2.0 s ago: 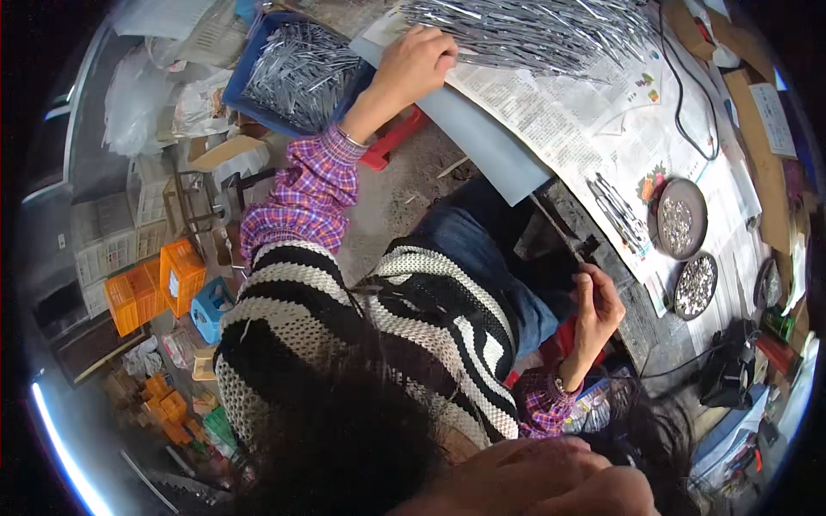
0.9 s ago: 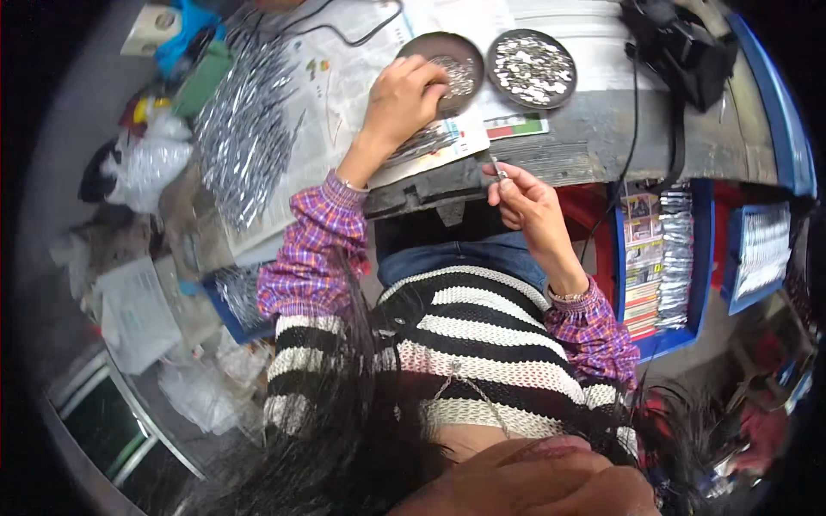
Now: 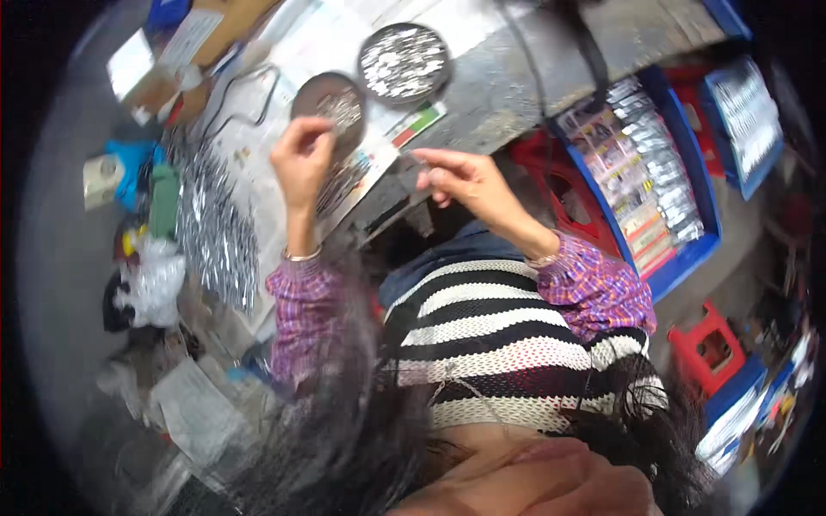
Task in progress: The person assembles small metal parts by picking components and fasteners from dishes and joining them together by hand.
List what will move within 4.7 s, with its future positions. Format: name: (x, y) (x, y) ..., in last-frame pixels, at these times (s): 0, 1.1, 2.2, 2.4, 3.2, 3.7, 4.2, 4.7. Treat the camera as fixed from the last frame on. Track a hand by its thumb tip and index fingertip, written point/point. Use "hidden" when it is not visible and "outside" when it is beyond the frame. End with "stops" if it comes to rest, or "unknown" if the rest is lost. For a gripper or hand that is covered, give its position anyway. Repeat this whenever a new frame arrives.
slim metal tool handle: (416, 157) (419, 165) (403, 182) (364, 182) (383, 188) (392, 161) (407, 176) (415, 176)
left hand: (327, 132)/(331, 125) (405, 163)/(392, 153) (381, 172)/(385, 163) (356, 173)/(362, 163) (379, 173)/(380, 168) (391, 174)/(391, 154) (401, 185)/(404, 167) (406, 186)/(409, 167)
right hand: (432, 174)/(415, 154) (434, 179)/(423, 155) (429, 175)/(417, 154) (466, 86)/(445, 69) (472, 63)/(453, 53) (434, 154)/(426, 147) (418, 172)/(421, 160) (424, 169)/(427, 155)

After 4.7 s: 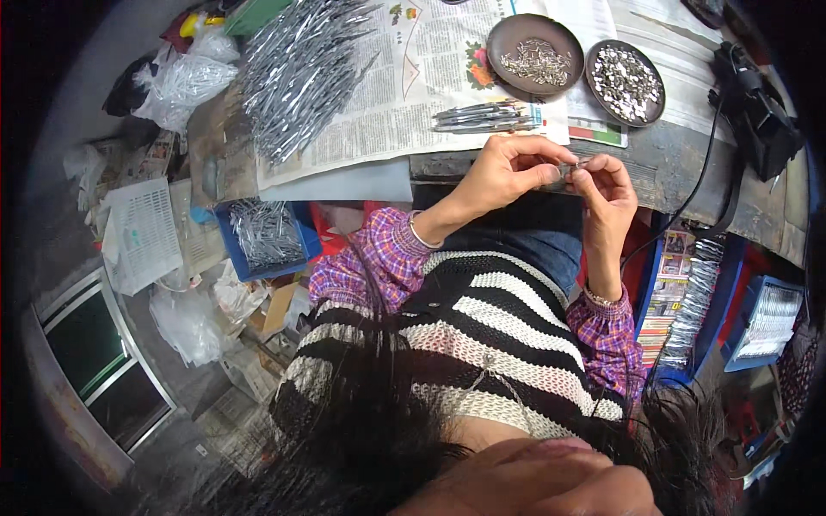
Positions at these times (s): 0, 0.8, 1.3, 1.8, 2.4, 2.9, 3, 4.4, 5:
slim metal tool handle: (567, 170) (555, 168) (558, 162) (557, 165) (558, 170) (545, 166) (520, 156) (477, 155) (517, 160)
left hand: (557, 173)/(570, 160) (545, 170)/(559, 158) (549, 167)/(560, 156) (549, 169)/(557, 157) (546, 171)/(557, 159) (533, 167)/(545, 155) (503, 161)/(514, 151) (465, 160)/(475, 146) (517, 160)/(526, 144)
right hand: (578, 171)/(587, 163) (569, 168)/(564, 161) (576, 158)/(576, 148) (568, 167)/(569, 164) (570, 167)/(568, 165) (571, 162)/(559, 176) (578, 163)/(564, 174) (539, 172)/(538, 163) (548, 174)/(554, 165)

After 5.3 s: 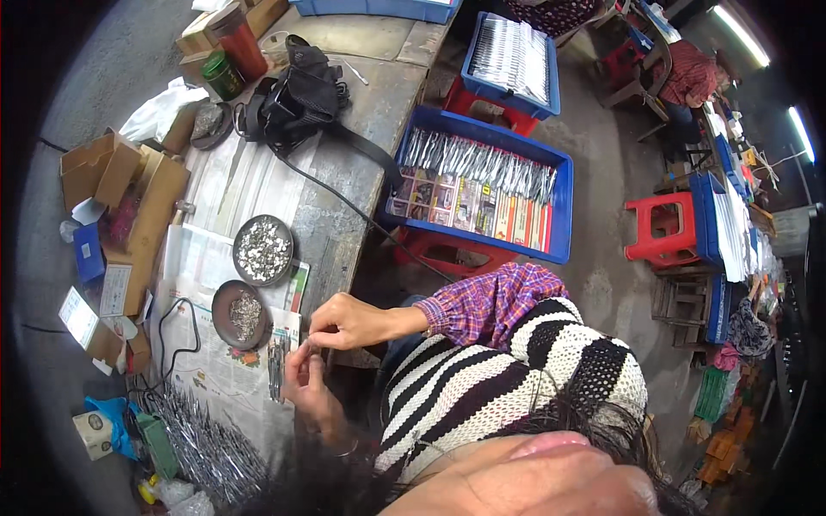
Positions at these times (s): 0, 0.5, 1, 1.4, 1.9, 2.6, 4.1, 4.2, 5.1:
slim metal tool handle: (311, 348) (311, 351) (316, 351) (321, 350) (320, 350) (321, 350) (325, 352) (325, 352) (336, 339)
right hand: (315, 343)/(318, 339) (316, 346)/(313, 336) (319, 344)/(322, 341) (322, 345)/(327, 345) (320, 346)/(329, 352) (324, 343)/(321, 337) (328, 344)/(329, 344) (328, 343)/(328, 343) (339, 341)/(338, 338)

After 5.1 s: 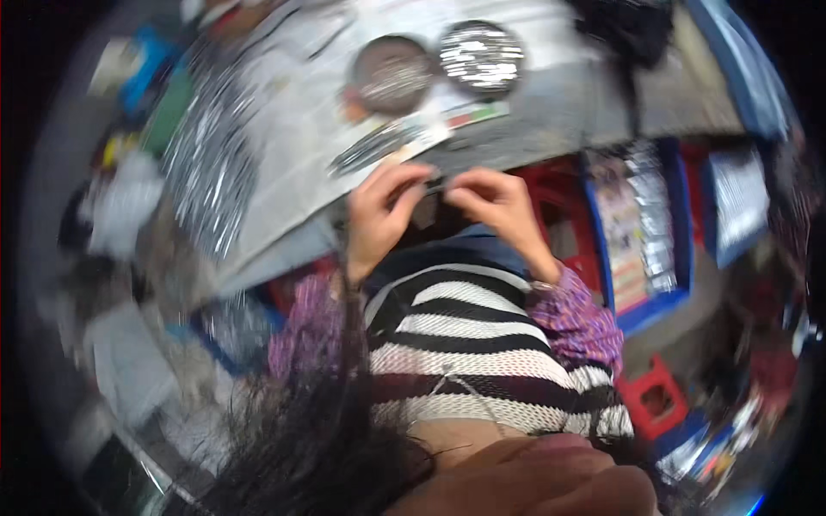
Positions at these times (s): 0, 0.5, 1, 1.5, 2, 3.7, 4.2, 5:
slim metal tool handle: (434, 186) (374, 141) (360, 148) stops
slim metal tool handle: hidden hidden hidden hidden hidden (446, 175) (443, 178) (439, 205)
left hand: (413, 187)/(419, 172) (361, 148)/(365, 134) (335, 153)/(337, 139) (239, 220)/(232, 209) (265, 166)/(257, 157) (375, 86)/(378, 78) (377, 80)/(379, 75) (366, 86)/(369, 78)
right hand: (451, 196)/(449, 191) (445, 211)/(441, 210) (450, 207)/(447, 205) (469, 185)/(459, 177) (465, 186)/(456, 178) (457, 190)/(437, 175) (453, 197)/(435, 176) (453, 221)/(433, 203)

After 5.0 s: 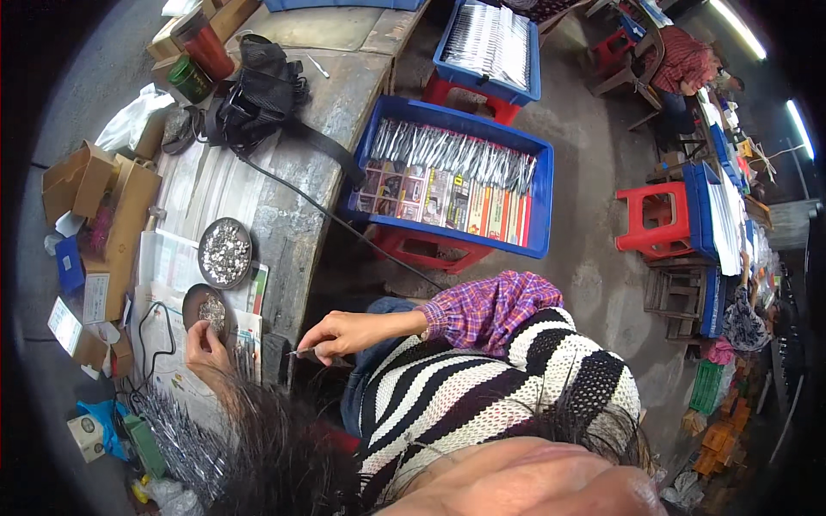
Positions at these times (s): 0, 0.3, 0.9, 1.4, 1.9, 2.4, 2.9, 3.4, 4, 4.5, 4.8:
slim metal tool handle: (303, 351) (309, 355) (309, 360) (329, 329) (322, 341) (323, 343) (320, 340) (311, 343) (275, 368) (280, 365) (281, 363)
left hand: (208, 327)/(204, 321) (215, 329)/(206, 318) (206, 328)/(204, 322) (266, 341)/(263, 337) (292, 340)/(289, 335) (296, 342)/(291, 336) (295, 340)/(286, 335) (294, 346)/(293, 340) (270, 368)/(270, 364) (279, 368)/(277, 365) (281, 368)/(279, 365)
right hand: (319, 351)/(302, 352) (325, 356)/(309, 357) (327, 358)/(311, 361) (320, 327)/(309, 331) (316, 334)/(307, 341) (317, 338)/(308, 345) (320, 340)/(305, 341) (321, 347)/(307, 346) (251, 207)/(226, 215) (262, 210)/(239, 219) (267, 215)/(247, 224)

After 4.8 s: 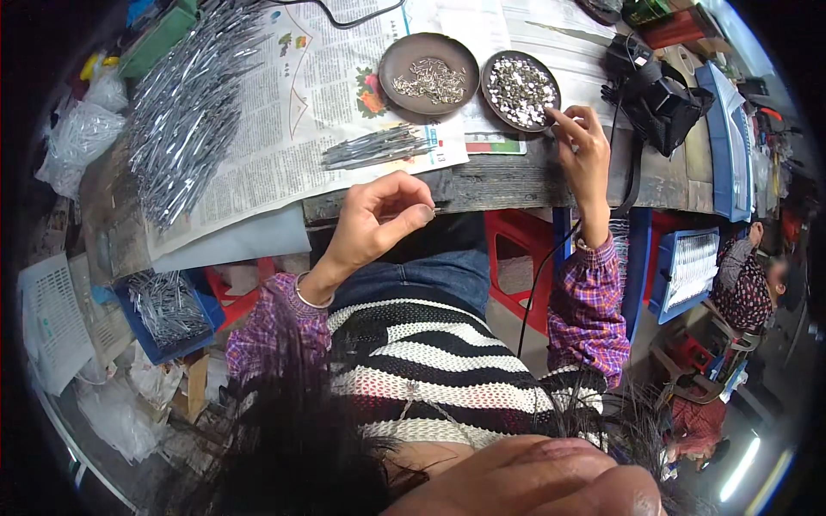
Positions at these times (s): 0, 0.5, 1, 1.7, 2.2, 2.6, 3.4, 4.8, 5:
slim metal tool handle: (432, 210) (437, 208) (435, 203) (448, 200) (448, 203) (446, 201) (450, 204) (462, 207) (447, 208)
left hand: (427, 213)/(426, 206) (432, 212)/(429, 205) (433, 206)/(431, 197) (438, 210)/(450, 191) (437, 212)/(447, 193) (439, 210)/(447, 192) (437, 211)/(449, 195) (447, 216)/(457, 201) (436, 219)/(444, 203)
right hand: (564, 135)/(552, 113) (554, 137)/(548, 119) (550, 135)/(552, 123) (459, 207)/(465, 195) (457, 205)/(466, 194) (456, 202)/(466, 190) (464, 198)/(459, 195) (480, 201)/(476, 197) (460, 201)/(458, 202)

